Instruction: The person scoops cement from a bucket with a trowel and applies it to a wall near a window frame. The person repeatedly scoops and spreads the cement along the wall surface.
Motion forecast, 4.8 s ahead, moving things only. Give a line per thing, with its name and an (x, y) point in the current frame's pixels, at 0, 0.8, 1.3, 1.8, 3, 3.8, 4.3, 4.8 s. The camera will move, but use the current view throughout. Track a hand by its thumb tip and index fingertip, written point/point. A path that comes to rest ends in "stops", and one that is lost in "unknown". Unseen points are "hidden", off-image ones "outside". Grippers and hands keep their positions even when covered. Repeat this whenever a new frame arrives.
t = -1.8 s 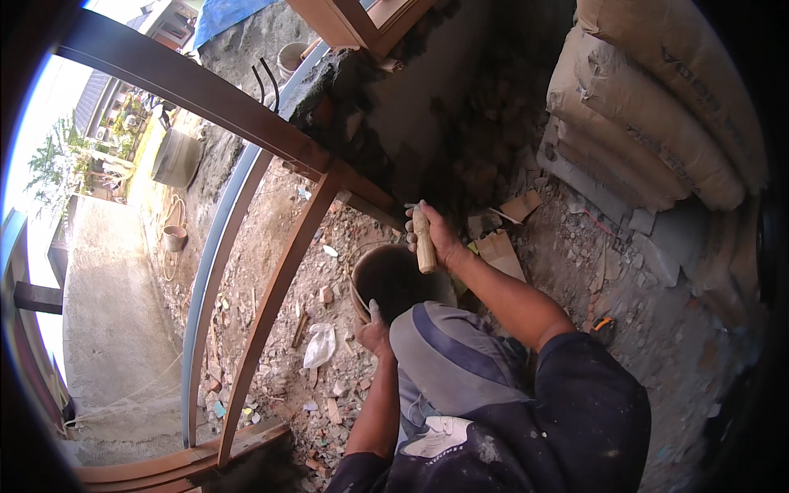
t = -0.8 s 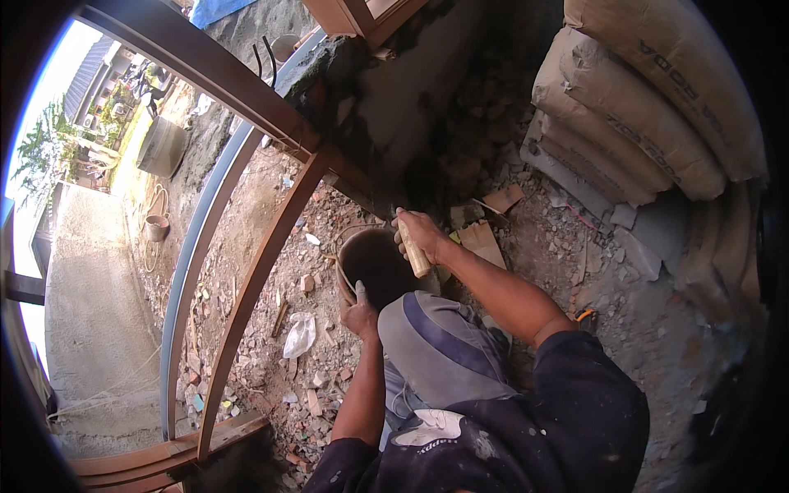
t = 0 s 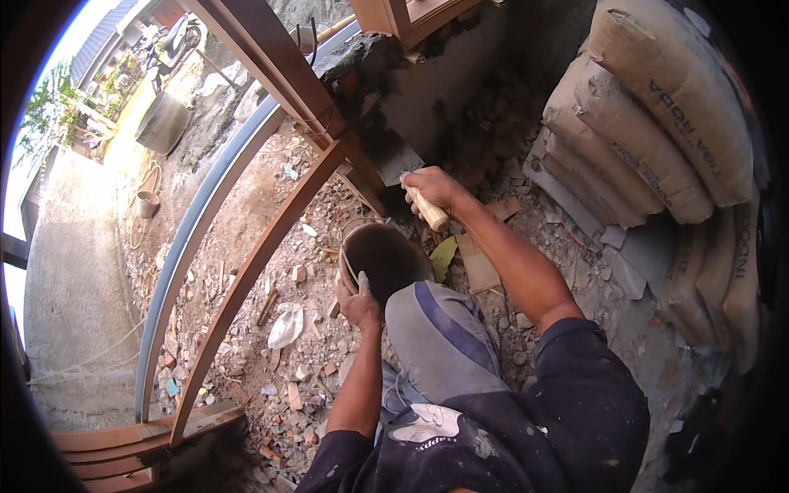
trowel with wooden handle: (407, 181) (409, 186) (436, 167) (424, 176) (419, 268) (418, 263) (396, 294) (451, 198)
left hand: (362, 275)/(348, 278) (358, 278)/(345, 278) (357, 276)/(347, 280) (354, 277)/(349, 286) (347, 275)/(348, 292) (353, 276)/(348, 289) (372, 273)/(355, 278) (337, 278)/(339, 292)
right hand: (402, 179)/(404, 192) (409, 186)/(408, 199) (442, 178)/(431, 179) (418, 203)/(429, 198) (434, 286)/(421, 284) (424, 286)/(426, 272) (414, 316)/(410, 313) (454, 243)/(443, 226)

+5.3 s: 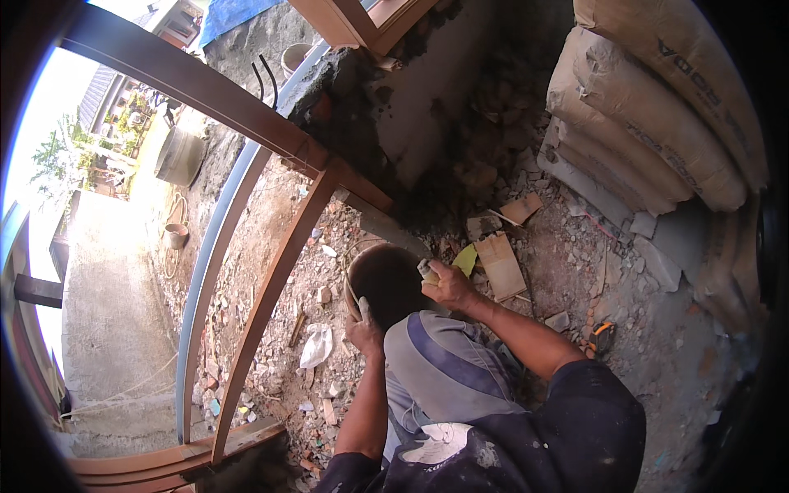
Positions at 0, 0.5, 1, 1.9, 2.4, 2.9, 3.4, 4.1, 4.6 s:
trowel with wooden handle: (414, 255) (436, 294) (412, 308) (442, 274) (427, 306) (479, 80) (471, 84) (434, 301) (436, 268)
cement bucket: (388, 283) (411, 282) (407, 275) (402, 296) (403, 287) (392, 287) (394, 290) (415, 272) (395, 280)
left hand: (364, 298)/(366, 315) (419, 314)/(404, 311) (380, 283)/(373, 285) (391, 286)/(377, 286) (372, 288)/(371, 297) (353, 302)/(352, 310) (361, 307)/(361, 312) (393, 271)/(384, 271) (361, 271)/(360, 286)
right hand: (426, 283)/(427, 268) (438, 313)/(441, 304) (439, 331)/(430, 326) (456, 296)/(462, 292) (441, 314)/(433, 317) (456, 98)/(456, 92) (439, 109)/(447, 105) (436, 312)/(441, 308) (452, 278)/(439, 281)

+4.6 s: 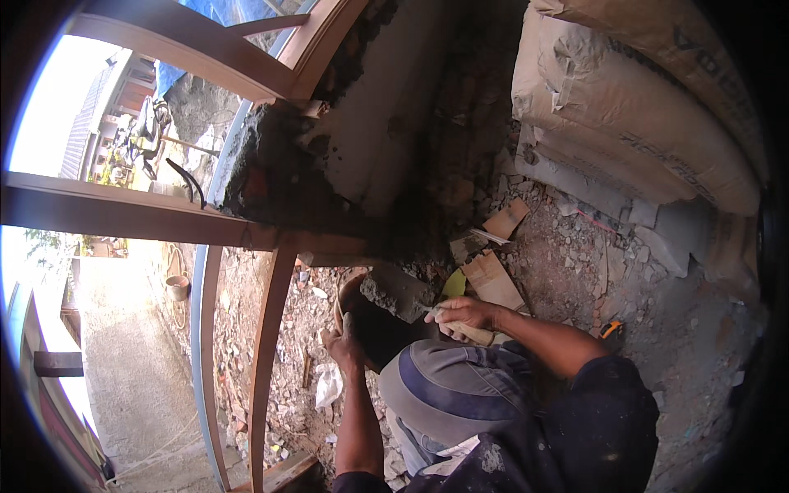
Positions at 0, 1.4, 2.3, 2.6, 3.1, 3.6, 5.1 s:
trowel with wooden handle: (422, 307) (428, 305) (429, 288) (436, 143) (401, 30) (379, 38) (374, 86)
cement bucket: (385, 318) (394, 304) (385, 314) (390, 310) stops
left hand: (348, 317)/(352, 329) (376, 319)/(364, 323) (353, 323)/(355, 336) (356, 322)/(355, 334) (365, 321)/(363, 335) stops
right hand: (439, 316)/(428, 319) (442, 324)/(441, 318) (444, 310)/(431, 306) (434, 170)/(425, 158) (379, 50)/(393, 47) (380, 21)/(377, 28) (380, 78)/(370, 88)

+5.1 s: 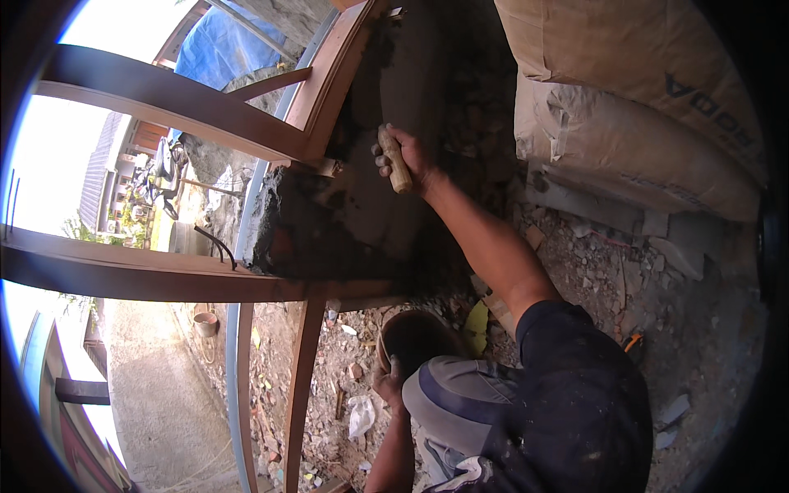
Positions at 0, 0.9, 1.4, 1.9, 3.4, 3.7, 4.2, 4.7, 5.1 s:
trowel with wooden handle: (385, 133) (420, 308) (430, 370) (438, 258) (407, 196) (463, 126) (461, 291) (458, 310) (456, 324)
cement bucket: (419, 344) (420, 348) (419, 350) (402, 371) (414, 351) (414, 350) (410, 352) (429, 350) (425, 353)
left hand: (393, 357)/(393, 366) (420, 356)/(405, 358) (395, 369)/(389, 366) (382, 402)/(386, 401) (385, 376)/(386, 378) (386, 374)/(385, 379) (389, 381)/(392, 382) (437, 362)/(427, 373) (427, 363)/(422, 373)
right hand: (389, 125)/(381, 136) (454, 350)/(456, 343) (457, 382)/(454, 382) (449, 293)/(434, 278) (407, 204)/(397, 205) (433, 132)/(442, 129) (471, 326)/(472, 313) (484, 352)/(480, 344) (486, 365)/(487, 363)

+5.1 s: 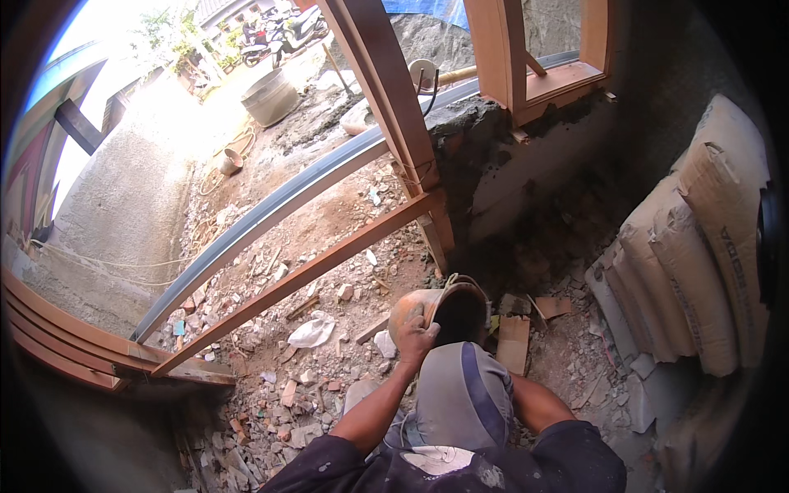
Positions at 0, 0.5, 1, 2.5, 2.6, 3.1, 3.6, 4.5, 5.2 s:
trowel with wooden handle: (478, 314) (463, 325) (445, 355) (477, 328) (473, 328) (435, 341) (453, 316) (535, 222) (574, 158)
cement bucket: (440, 317) (434, 325) (442, 323) (447, 312) (449, 314) (443, 307) (419, 302) (421, 307) (445, 308)
left hand: (436, 326)/(423, 331) (405, 318)/(402, 316) (426, 309)/(417, 297) (418, 298)/(412, 302) (426, 299)/(422, 299) (417, 296)/(406, 305) (388, 288)/(385, 298) (386, 291)/(382, 295) (418, 296)/(409, 307)
right hand: (461, 369)/(460, 369) (457, 339)/(464, 342) (449, 367)/(453, 368) (483, 357)/(487, 348) (476, 351)/(480, 343) (441, 365)/(436, 362) (458, 338)/(448, 338) (514, 235)/(521, 232) (572, 162)/(566, 162)

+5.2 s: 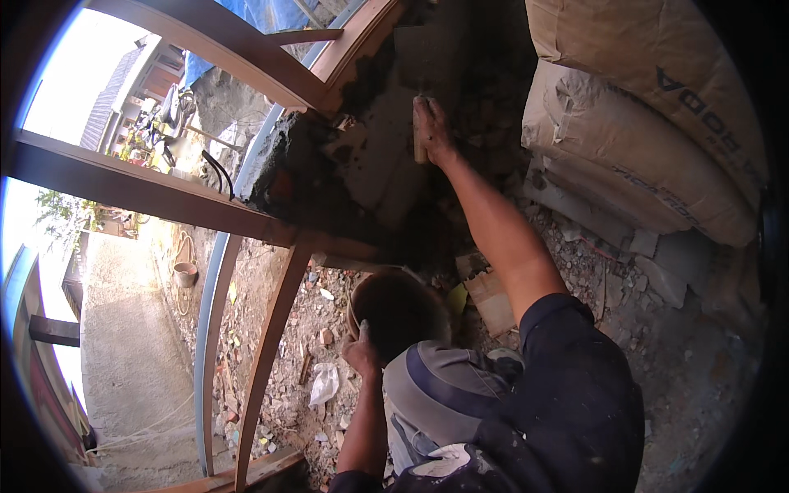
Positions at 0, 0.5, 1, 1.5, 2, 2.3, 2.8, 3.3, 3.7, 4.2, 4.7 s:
trowel with wooden handle: (420, 92) (422, 48) (378, 112) (438, 187) (438, 194) (418, 147) (376, 135) (371, 139) (436, 226) (425, 283) (415, 332)
left hand: (364, 323)/(365, 335) (364, 326)/(364, 336) (362, 328)/(362, 332) (357, 325)/(359, 331) (362, 328)/(363, 332) (363, 325)/(363, 332) (362, 327)/(360, 336) (360, 329)/(360, 335) (365, 326)/(365, 330) (397, 324)/(388, 332) (370, 318)/(366, 320)
right hand: (418, 99)/(416, 102) (415, 58)/(413, 63) (384, 139)/(386, 131) (437, 206)/(434, 200) (436, 218)/(441, 207) (424, 164)/(424, 156) (392, 150)/(393, 142) (383, 158)/(384, 143) (436, 241)/(440, 240) (440, 337)/(444, 334) (439, 350)/(436, 350)

